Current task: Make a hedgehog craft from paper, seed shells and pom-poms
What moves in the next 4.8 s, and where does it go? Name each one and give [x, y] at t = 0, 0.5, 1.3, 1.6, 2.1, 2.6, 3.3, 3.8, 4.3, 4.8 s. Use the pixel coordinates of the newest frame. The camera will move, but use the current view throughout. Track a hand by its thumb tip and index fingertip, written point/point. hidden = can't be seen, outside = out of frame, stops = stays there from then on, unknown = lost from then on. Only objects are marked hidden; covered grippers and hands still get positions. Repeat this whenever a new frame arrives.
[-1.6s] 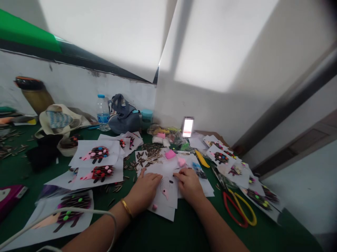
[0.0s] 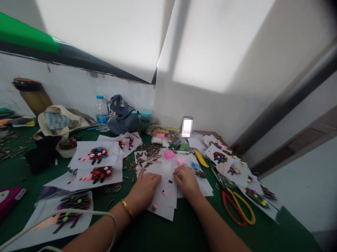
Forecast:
left hand: [157, 208]/[163, 179] [160, 204]/[163, 179] [159, 201]/[163, 179] [159, 196]/[163, 179] [159, 194]/[163, 179] [159, 196]/[163, 179] [159, 196]/[163, 179] [158, 199]/[163, 178] [160, 200]/[163, 179] [155, 184]/[162, 178]
right hand: [176, 176]/[173, 176] [173, 186]/[171, 186] [173, 190]/[169, 187] [176, 190]/[170, 186] [178, 190]/[171, 185] [178, 190]/[171, 185] [175, 192]/[168, 187] [179, 188]/[172, 180] [178, 189]/[170, 179] [182, 185]/[175, 176]

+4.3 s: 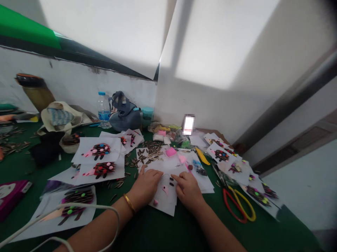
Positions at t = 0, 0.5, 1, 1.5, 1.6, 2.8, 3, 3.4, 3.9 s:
sunflower seed shell: hidden hidden hidden [157, 155] [169, 159] [174, 185] [174, 185] [174, 183] [177, 178]
left hand: [161, 196]/[165, 175] [156, 179]/[163, 174] [156, 179]/[160, 181] [156, 180]/[161, 179] stops
right hand: [179, 185]/[172, 175] [183, 181]/[176, 173] [153, 160]/[150, 159] [158, 154]/[158, 155] [170, 160]/[169, 161] [177, 186]/[175, 186] [178, 187]/[175, 187] [178, 185]/[176, 185] [181, 180]/[178, 180]

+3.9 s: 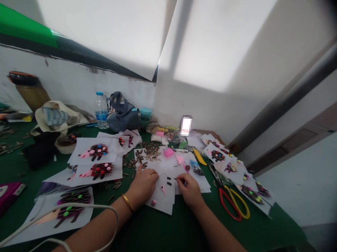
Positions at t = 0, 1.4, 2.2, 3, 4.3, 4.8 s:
white paper sheet with hedgehog outline: [162, 189] [162, 189] [163, 186] [167, 180] stops
left hand: [154, 181]/[160, 179] [154, 180]/[160, 179] [167, 198]/[166, 171] [163, 212]/[171, 175] [159, 198]/[168, 173] [159, 197]/[167, 172]

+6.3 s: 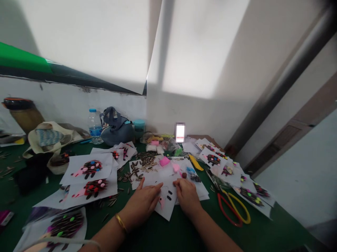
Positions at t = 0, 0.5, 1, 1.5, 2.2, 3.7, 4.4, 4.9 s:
left hand: [158, 197]/[166, 185] [157, 197]/[164, 185] [157, 196]/[163, 185] [157, 196]/[163, 185] [159, 197]/[163, 185] [155, 194]/[160, 184] [148, 182]/[152, 172] [142, 188]/[143, 186]
right hand: [178, 186]/[174, 186] [177, 187]/[173, 186] [178, 186]/[174, 186] [178, 186]/[175, 186] [180, 185]/[175, 183] [176, 182]/[168, 176] [173, 190]/[167, 188] [173, 190]/[170, 190]

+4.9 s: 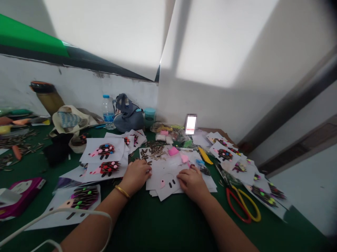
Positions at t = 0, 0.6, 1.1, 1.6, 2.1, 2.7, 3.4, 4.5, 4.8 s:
left hand: [150, 173]/[151, 171] [148, 163]/[150, 162] [155, 165]/[156, 165] [160, 170]/[160, 167] [156, 164]/[157, 160] [157, 165]/[159, 163] [153, 171]/[156, 170] [155, 171]/[157, 172] [156, 170]/[157, 172]
right hand: [180, 178]/[177, 178] [180, 177]/[178, 179] [190, 169]/[186, 167] [198, 167]/[195, 159] [196, 167]/[193, 160] [194, 167]/[190, 162] [193, 168]/[190, 164] [227, 162]/[225, 156] [219, 158]/[215, 154]

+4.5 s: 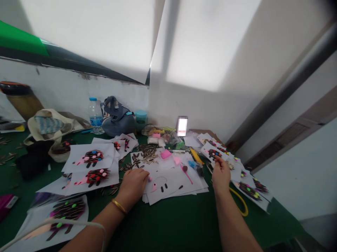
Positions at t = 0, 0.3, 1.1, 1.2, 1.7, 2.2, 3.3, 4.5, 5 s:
small bag of blue clay: [192, 165] [192, 165] [192, 165] [192, 165] [192, 165] [194, 167] [181, 162] [168, 178] [166, 181]
left hand: [148, 176]/[150, 177] [148, 176]/[150, 177] [145, 175]/[149, 174] [145, 175]/[149, 174] [147, 175]/[150, 174] [150, 176]/[152, 175] [155, 176]/[158, 173] [160, 178]/[156, 177] [160, 180]/[154, 175]
right hand: [218, 162]/[216, 157] [210, 159]/[206, 156] [201, 173]/[198, 164] [202, 174]/[197, 162] [199, 173]/[199, 168] [196, 172]/[195, 167] [182, 165]/[180, 159] [169, 178]/[165, 176] [165, 184]/[162, 176]

